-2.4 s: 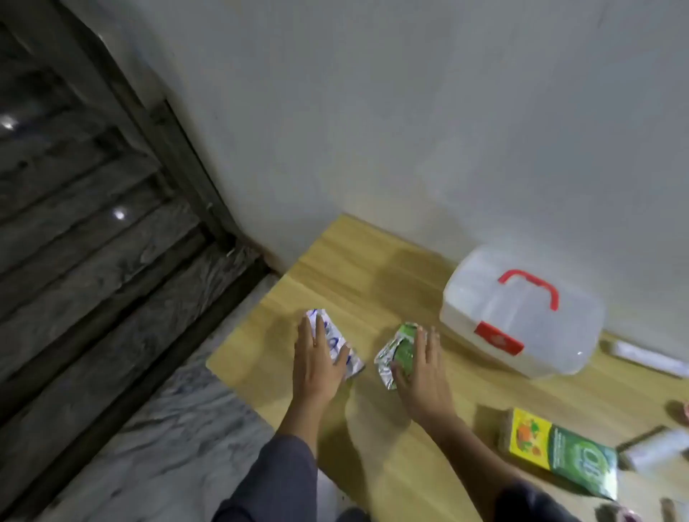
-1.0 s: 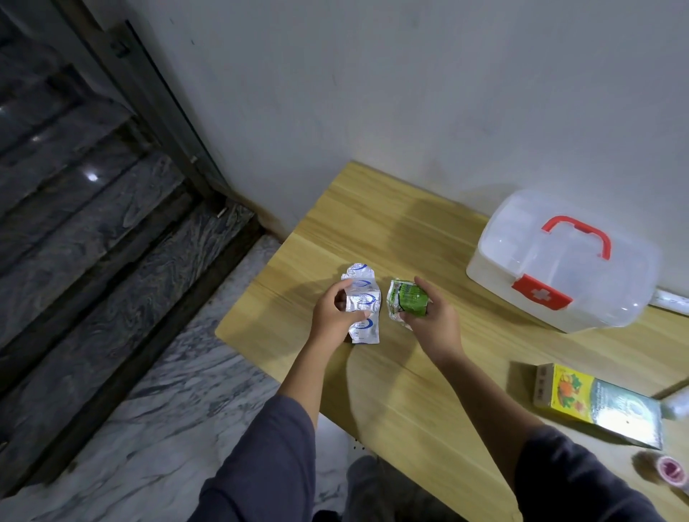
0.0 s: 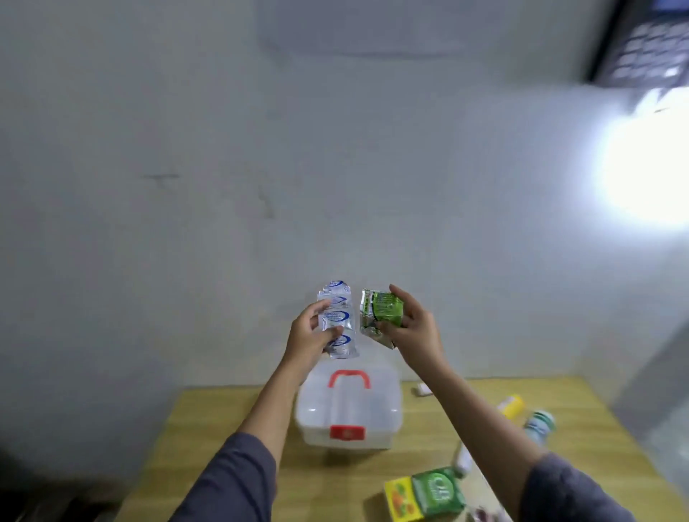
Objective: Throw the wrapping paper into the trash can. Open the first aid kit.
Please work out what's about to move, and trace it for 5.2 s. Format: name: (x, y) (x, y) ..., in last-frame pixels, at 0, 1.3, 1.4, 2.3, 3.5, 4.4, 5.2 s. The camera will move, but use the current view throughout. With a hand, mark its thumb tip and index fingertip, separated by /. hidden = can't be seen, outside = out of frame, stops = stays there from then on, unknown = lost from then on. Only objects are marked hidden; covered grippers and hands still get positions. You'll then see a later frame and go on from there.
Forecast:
white and blue wrapper: (337, 319) outside outside hidden hidden hidden hidden
green foil wrapper: (381, 314) outside outside hidden hidden hidden hidden
translucent first aid kit with red handle: (349, 407) (349, 407) (349, 407) (349, 407) (349, 407) (349, 407) (362, 442)
left hand: (341, 332)/(333, 305) outside outside outside (359, 430)/(344, 376) (338, 431)/(322, 384) (357, 458)/(320, 411)
right hand: (381, 331)/(387, 290) outside outside outside (410, 415)/(405, 377) (361, 443)/(350, 411) (378, 452)/(362, 424)

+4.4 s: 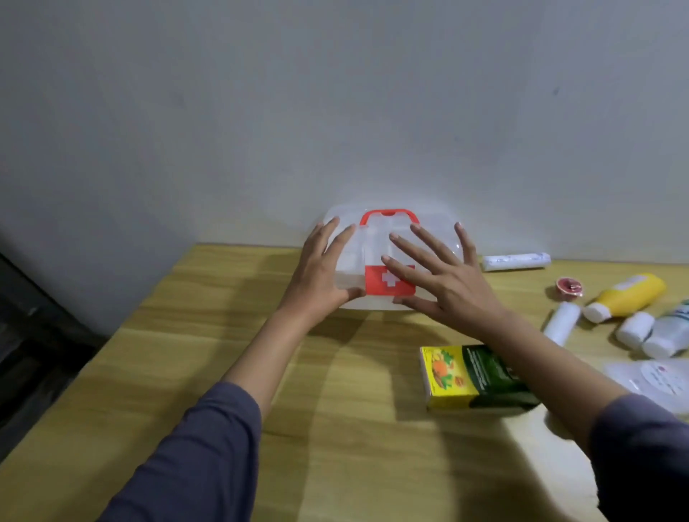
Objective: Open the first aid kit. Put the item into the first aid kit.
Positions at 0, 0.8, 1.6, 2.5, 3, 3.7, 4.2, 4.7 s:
translucent first aid kit with red handle: (390, 260) (397, 289) (413, 282) (413, 292) (410, 296) stops
green and yellow medicine box: (476, 377) (476, 377) (476, 377) (476, 377) (476, 377) (501, 394) (493, 268) (460, 268)
left hand: (366, 286)/(348, 224) (387, 304)/(341, 250) (388, 303)/(363, 246) (393, 314)/(360, 251) (393, 319)/(362, 258) (395, 317)/(339, 258) (394, 321)/(356, 262) (393, 316)/(363, 262)
right hand: (395, 294)/(384, 252) (419, 283)/(398, 258) (463, 123)/(465, 107) (474, 208)/(482, 177) (496, 264)/(492, 249) (530, 435)/(526, 363) (508, 296)/(531, 234) (484, 282)/(494, 248)

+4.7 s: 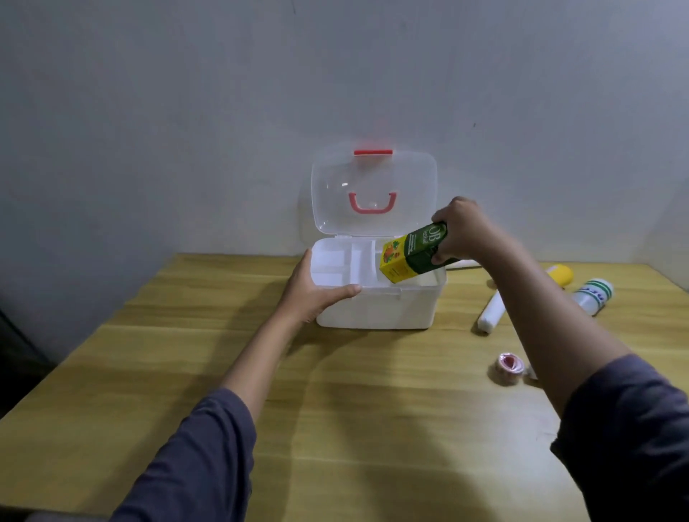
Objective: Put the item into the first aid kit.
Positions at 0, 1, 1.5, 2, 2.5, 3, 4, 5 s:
green and yellow medicine box: (415, 253) (389, 276) (392, 279) (392, 279) (392, 279) (392, 279) (392, 279) hidden
flat translucent plastic case: (588, 344) (588, 344) (588, 344) (576, 351) (546, 308) (403, 259) (394, 267) (404, 271)
right hand: (433, 263)/(440, 238) (390, 281)/(383, 253) (538, 336)/(528, 297) (544, 355)/(530, 318) (504, 293)/(511, 272) (382, 273)/(388, 251) (399, 283)/(386, 259) (565, 323)/(568, 306)

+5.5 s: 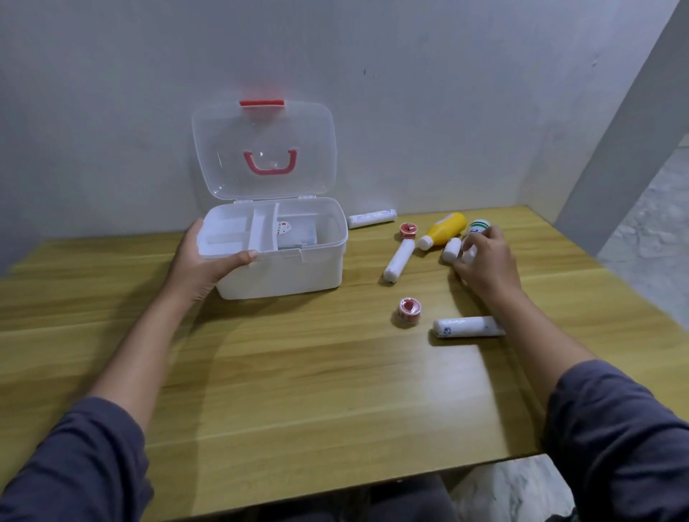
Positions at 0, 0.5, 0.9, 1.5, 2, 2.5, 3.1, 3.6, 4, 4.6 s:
white bottle with green striped label: (474, 238) (483, 211) (353, 176) (284, 228) stops
yellow bottle with white cap: (442, 230) (442, 230) (442, 230) (442, 230) (442, 230) (441, 231) (433, 207) (320, 214) (311, 233) (322, 233)
left hand: (255, 254)/(235, 220) (259, 255)/(234, 217) (256, 256)/(227, 217) (255, 256)/(224, 216) (258, 256)/(228, 221) (261, 257)/(231, 221) (255, 255)/(212, 216) (261, 257)/(232, 219) stops
right hand: (457, 260)/(467, 252) (494, 212)/(497, 202) (373, 165)/(372, 148) (285, 224)/(277, 223) (295, 212)/(291, 195) (431, 250)/(417, 233) (434, 201)/(433, 188) (324, 189)/(321, 179) (309, 232)/(307, 218) (448, 305)/(444, 288)

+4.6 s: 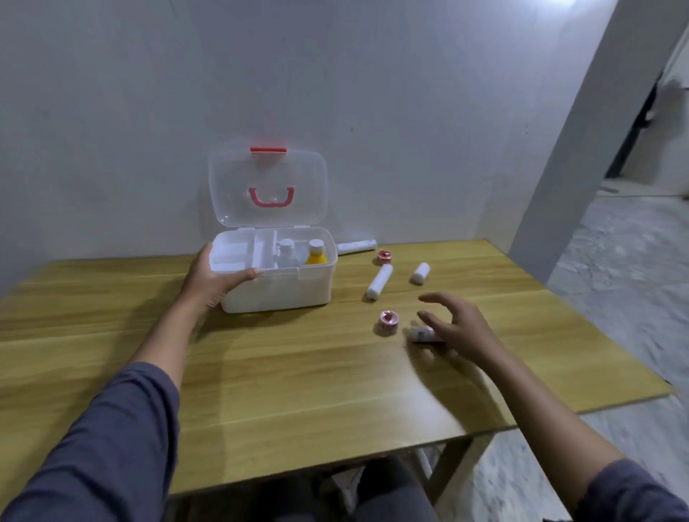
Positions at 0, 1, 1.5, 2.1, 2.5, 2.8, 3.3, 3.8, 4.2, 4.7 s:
long white gauze roll: (433, 335) (362, 278) (379, 246) (325, 206) (326, 214) (325, 224) (321, 235) stops
long white gauze roll: (379, 281) (354, 279) (376, 244) (321, 214) (322, 215) (322, 228) (312, 235) stops
short white gauze roll: (420, 273) (420, 273) (420, 273) (420, 273) (420, 273) (420, 273) (420, 273) (388, 272) (363, 271) (347, 252)
left hand: (264, 272)/(236, 243) (263, 269)/(224, 236) (262, 268)/(217, 238) (261, 271)/(221, 244) (262, 269)/(228, 239) (260, 270)/(225, 240) (263, 269)/(218, 241) (260, 268)/(219, 241) (260, 270)/(220, 240) (261, 270)/(231, 237)
right hand: (420, 313)/(417, 300) (359, 277)/(355, 272) (358, 253)/(376, 259) (308, 199)/(305, 213) (302, 219)/(310, 224) (302, 234)/(310, 226) (329, 231)/(327, 226) (406, 275)/(411, 267) (360, 274)/(357, 258) (348, 257)/(341, 241)

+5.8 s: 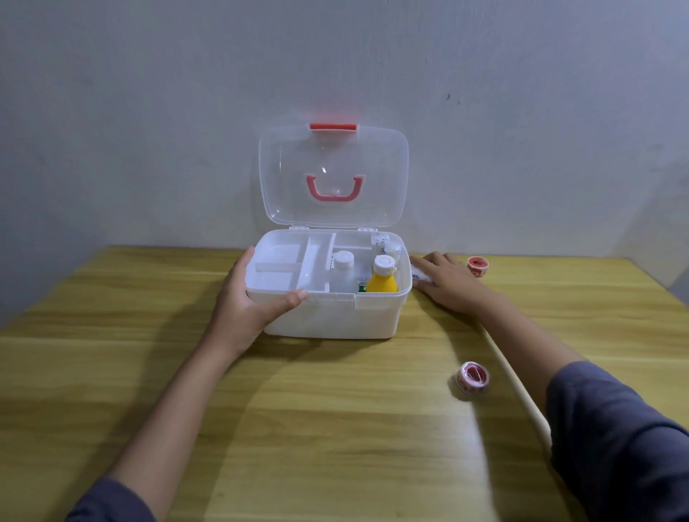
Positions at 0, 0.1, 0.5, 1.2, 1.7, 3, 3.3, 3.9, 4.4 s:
short white gauze roll: (421, 276) (419, 277) (432, 225) (282, 278) stops
long white gauze roll: (418, 267) (418, 271) (414, 210) (326, 229) (290, 236) (323, 259) stops
red and white tape roll: (477, 266) (477, 266) (477, 266) (477, 266) (477, 266) (477, 266) (477, 266) (477, 266) (468, 283)
left hand: (306, 296)/(260, 245) (305, 297)/(258, 244) (318, 295)/(277, 247) (320, 294)/(278, 249) (320, 294)/(268, 246) (319, 293)/(266, 246) (320, 296)/(269, 248) (324, 293)/(276, 251) (318, 296)/(268, 248)
right hand: (412, 277)/(407, 257) (411, 279)/(406, 258) (412, 222)/(406, 209) (277, 281)/(288, 241) (319, 243)/(326, 227) (331, 234)/(335, 217) (430, 322)/(447, 297) (461, 290)/(479, 263) (451, 276)/(454, 269)

